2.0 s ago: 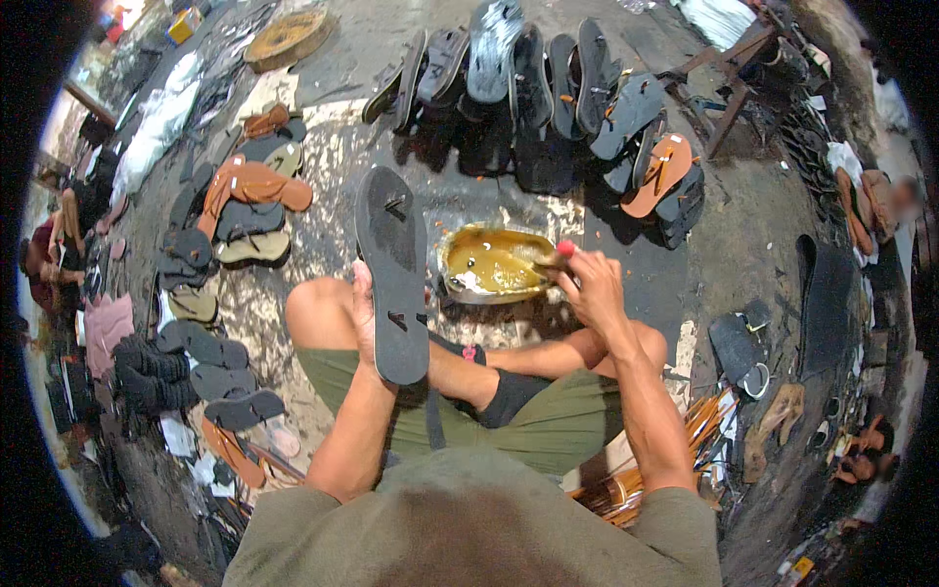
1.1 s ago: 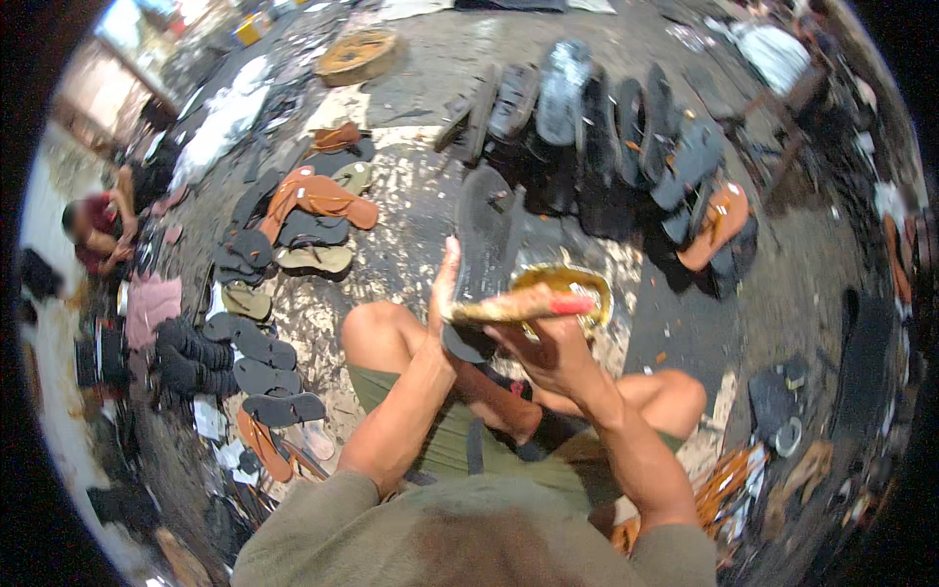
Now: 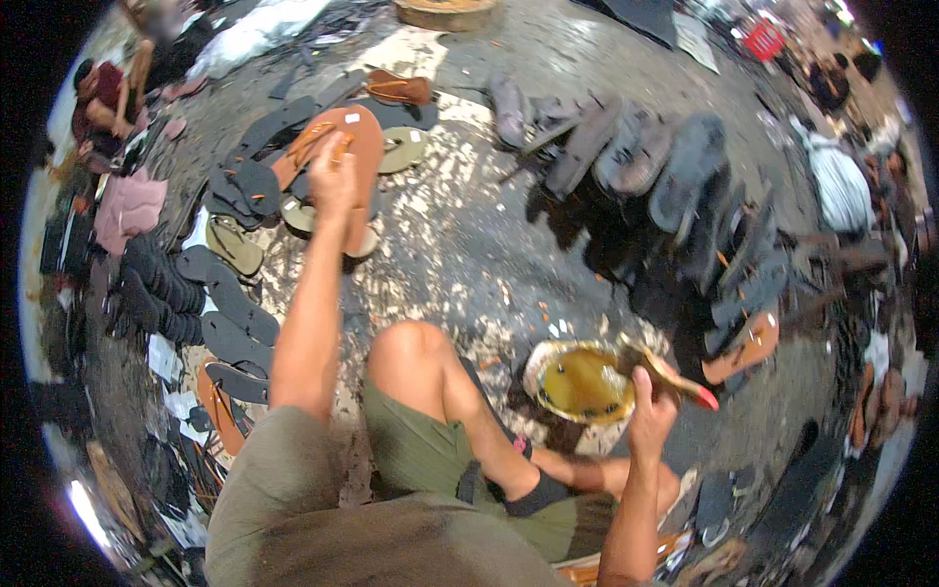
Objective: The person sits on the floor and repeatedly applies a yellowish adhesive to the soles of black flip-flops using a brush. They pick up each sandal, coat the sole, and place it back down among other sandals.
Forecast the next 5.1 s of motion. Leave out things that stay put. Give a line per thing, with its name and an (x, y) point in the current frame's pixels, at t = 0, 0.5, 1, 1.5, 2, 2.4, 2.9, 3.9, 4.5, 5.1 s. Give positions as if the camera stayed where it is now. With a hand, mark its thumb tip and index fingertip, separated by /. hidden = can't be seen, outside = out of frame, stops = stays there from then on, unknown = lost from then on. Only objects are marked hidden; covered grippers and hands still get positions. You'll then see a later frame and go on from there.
glue brush with red-tipped handle: (668, 373) (667, 393) (606, 433) (627, 399) (663, 399) (617, 424) (595, 387) (706, 398) (681, 396) (665, 383)
orange flip-flop with black sole: (349, 173) (397, 408) (515, 473) (509, 487) (464, 438) (547, 388) (546, 398) (533, 103) stops
olive flip-flop with black sole: (305, 220) (305, 220) (305, 220) (305, 220) (305, 220) (305, 220) (305, 220) (321, 237) (419, 409) (524, 496)
left hand: (346, 154)/(338, 135) (404, 419)/(402, 370) (485, 445)/(525, 414) (466, 460)/(528, 454) (421, 423)/(471, 422) (519, 370)/(577, 363) (529, 355)/(600, 370) (321, 206)/(292, 207) (410, 406)/(371, 343) (447, 427)/(499, 389)
right hand: (640, 373)/(648, 359) (635, 395)/(641, 385) (575, 442)/(582, 413) (596, 410)/(604, 390) (639, 406)/(652, 392) (577, 434)/(590, 415) (567, 412)/(570, 387) (680, 392)/(670, 405) (651, 393)/(661, 378) (635, 398)/(647, 386)

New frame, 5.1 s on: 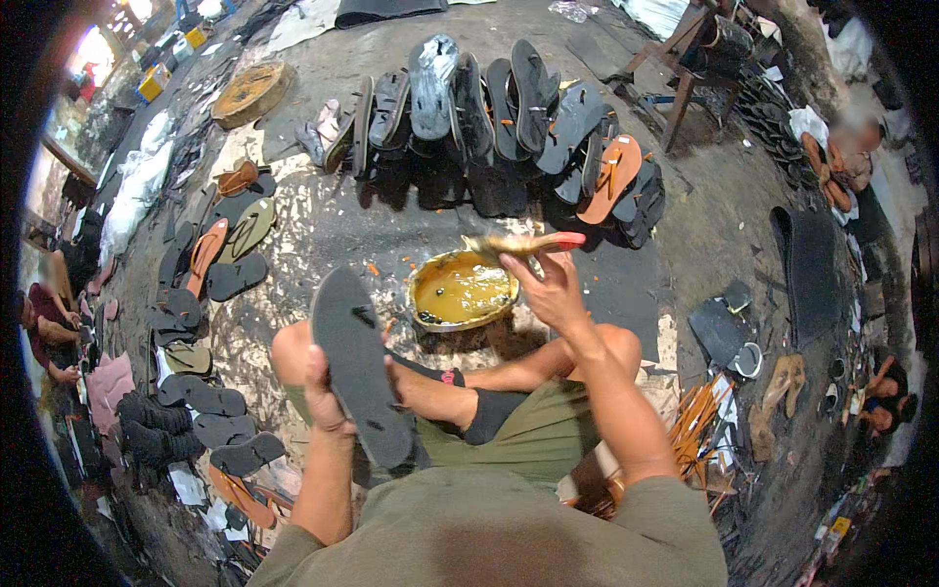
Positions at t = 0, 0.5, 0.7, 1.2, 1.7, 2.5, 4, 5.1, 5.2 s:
glue brush with red-tipped handle: (524, 244) (468, 247) (452, 298) (501, 244) (447, 289) (470, 253) (563, 253) (493, 259) (520, 247)
olive flip-flop with black sole: (361, 367) (418, 362) (398, 347) (394, 412) (379, 288) (335, 172) (359, 130) stops
olive flip-flop with black sole: (236, 276) (236, 276) (236, 276) (236, 276) (236, 276) (236, 276) (297, 354) (402, 419) (387, 394)
left hand: (304, 351)/(353, 318) (352, 343)/(422, 324) (334, 320)/(399, 291) (348, 407)/(405, 396) (339, 267)/(398, 244) (296, 147)/(331, 137) (327, 364)/(267, 328) (361, 423)/(408, 407) (343, 392)/(395, 378)
right hand: (505, 272)/(511, 257) (438, 269)/(441, 249) (421, 321)/(422, 297) (478, 257)/(485, 248) (412, 314)/(417, 294) (437, 281)/(440, 262) (551, 269)/(559, 256) (471, 275)/(477, 259) (499, 261)/(499, 247)

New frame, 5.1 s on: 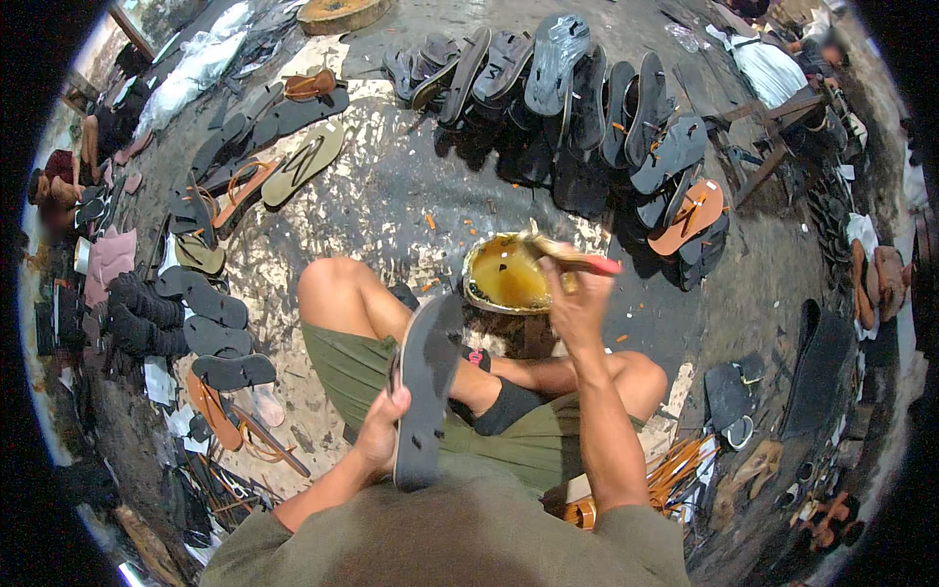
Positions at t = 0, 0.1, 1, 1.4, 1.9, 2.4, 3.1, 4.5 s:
glue brush with red-tipped handle: (569, 255) (602, 255) (492, 213) (580, 258) (620, 269) (597, 249) (514, 272) (515, 295)
olive flip-flop with black sole: (425, 389) (417, 357) (464, 266) (382, 133) (383, 106) stops
olive flip-flop with black sole: (304, 163) (304, 163) (304, 163) (304, 163) (304, 162) (316, 295) (439, 352) (436, 272)
left hand: (384, 382)/(432, 375) (372, 343)/(428, 342) (423, 225)/(486, 213) (355, 111)/(380, 114) (317, 175)/(303, 155) (291, 287)/(294, 278) (384, 298)/(435, 281) (379, 241)/(450, 237)
right hand: (543, 264)/(553, 250) (576, 260)/(582, 247) (478, 257)/(474, 224) (536, 271)/(533, 262) (584, 275)/(586, 275) (559, 269)/(569, 248) (470, 296)/(482, 270) (468, 313)/(480, 285)

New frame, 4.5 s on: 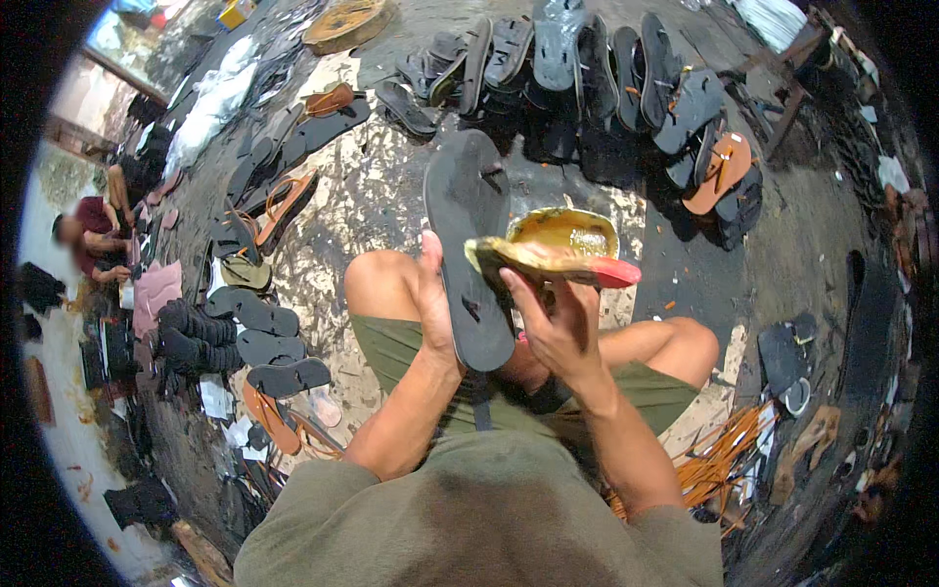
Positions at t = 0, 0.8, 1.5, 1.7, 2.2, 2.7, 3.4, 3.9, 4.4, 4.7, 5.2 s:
glue brush with red-tipped handle: (550, 264) (505, 224) (694, 241) (709, 224) (595, 229) (667, 238) (543, 227) (546, 304) (499, 208) (489, 207) (642, 208)
olive flip-flop with black sole: (469, 249) (486, 261) (403, 92) (403, 92) (403, 92) (403, 92) (403, 92) (403, 92) (403, 92) (403, 92) hidden
olive flip-flop with black sole: (252, 313) (252, 313) (252, 313) (236, 310) (269, 304) (365, 279) (470, 330) (449, 263) (488, 274) (471, 263) (418, 48)
left hand: (413, 229)/(481, 217) (436, 230)/(483, 216) (375, 128)/(383, 129) (266, 263)/(245, 277) (250, 303)/(256, 287) (398, 294)/(342, 251) (392, 278)/(473, 252) (396, 260)/(460, 244) (439, 240)/(493, 222) (423, 231)/(472, 206) (365, 69)/(377, 87)
right hand: (507, 288)/(515, 258) (495, 298)/(484, 272) (682, 245)/(686, 271) (693, 229)/(697, 241) (576, 242)/(589, 234) (654, 255)/(662, 241) (502, 277)/(501, 249) (508, 319)/(515, 296) (484, 262)/(468, 234) (479, 238)/(464, 216) (605, 224)/(614, 201)

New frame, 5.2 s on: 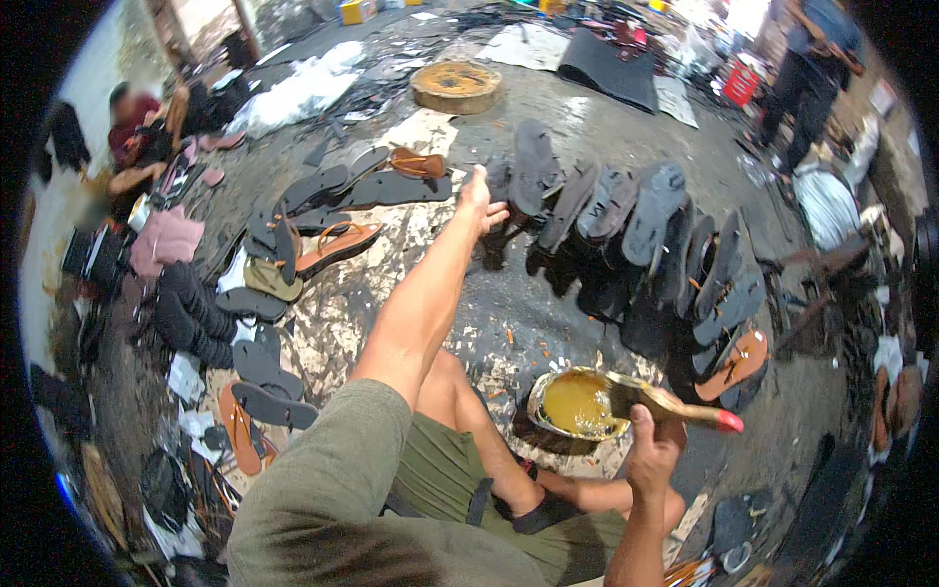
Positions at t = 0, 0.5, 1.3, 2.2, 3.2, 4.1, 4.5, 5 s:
glue brush with red-tipped handle: (672, 406) (702, 406) (640, 428) (610, 386) (534, 418) (731, 432) (621, 396) (661, 431)
olive flip-flop with black sole: (274, 406) (277, 400) (412, 395) (472, 454) (501, 368) (534, 169) stops
olive flip-flop with black sole: (267, 370) (267, 370) (267, 370) (267, 370) (267, 370) (321, 304) (316, 286) (435, 398)
left hand: (482, 163)/(480, 181) (248, 374)/(230, 374) (431, 437)/(409, 370) (450, 435)/(508, 424) (487, 349)/(545, 360) (358, 263)/(344, 254) (305, 305)/(302, 298) (435, 438)/(433, 381)
right hand: (639, 410)/(652, 393) (686, 407)/(680, 405) (639, 435)/(649, 426) (585, 397)/(593, 381) (522, 422)/(518, 401) (710, 418)/(705, 421) (602, 405)/(610, 394) (651, 443)/(659, 430)

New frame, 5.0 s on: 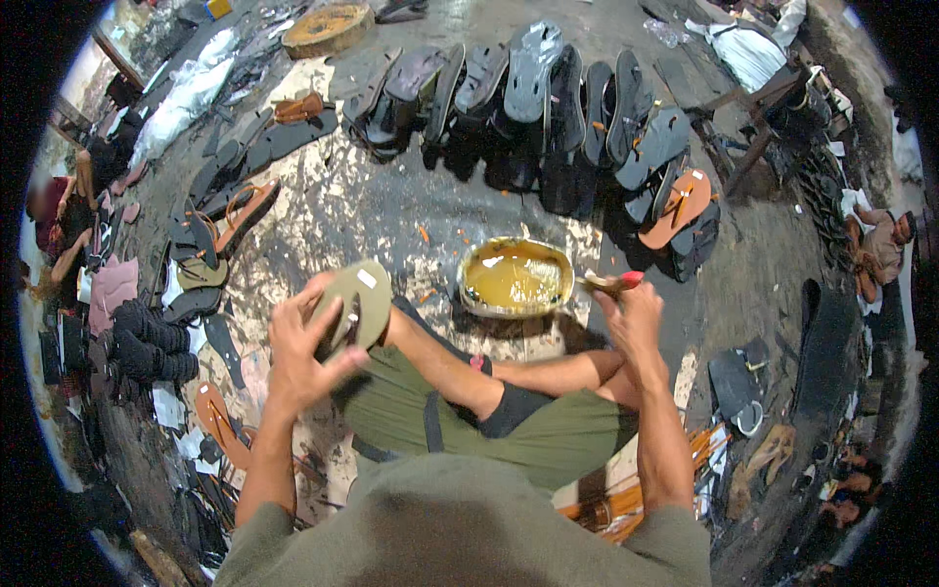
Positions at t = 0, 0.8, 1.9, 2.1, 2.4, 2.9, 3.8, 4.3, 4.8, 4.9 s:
glue brush with red-tipped handle: (610, 283) (616, 260) (578, 237) (603, 278) (517, 301) (497, 288) (659, 271) (642, 235) (582, 253) (599, 261)
olive flip-flop with black sole: (349, 316) (419, 340) (417, 394) (414, 337) (439, 266) (457, 267) (427, 71) stops
orange flip-flop with black sole: (225, 426) (225, 426) (225, 426) (225, 426) (225, 426) (225, 426) (225, 426) (219, 420) (324, 341) (325, 348)
left hand: (361, 356)/(335, 296) (371, 311)/(423, 288) (370, 382)/(432, 383) (366, 322)/(429, 320) (393, 244)/(464, 237) (407, 237)/(482, 236) (336, 156)/(345, 166) (220, 404)/(205, 407) (322, 359)/(306, 316) (342, 386)/(316, 326)
right hand: (603, 298)/(608, 283) (577, 269)/(575, 267) (546, 249)/(554, 238) (597, 292)/(607, 286) (478, 308)/(480, 288) (461, 319)/(462, 286) (649, 273)/(641, 282) (615, 244)/(615, 246) (553, 259)/(558, 247) (571, 276)/(576, 261)

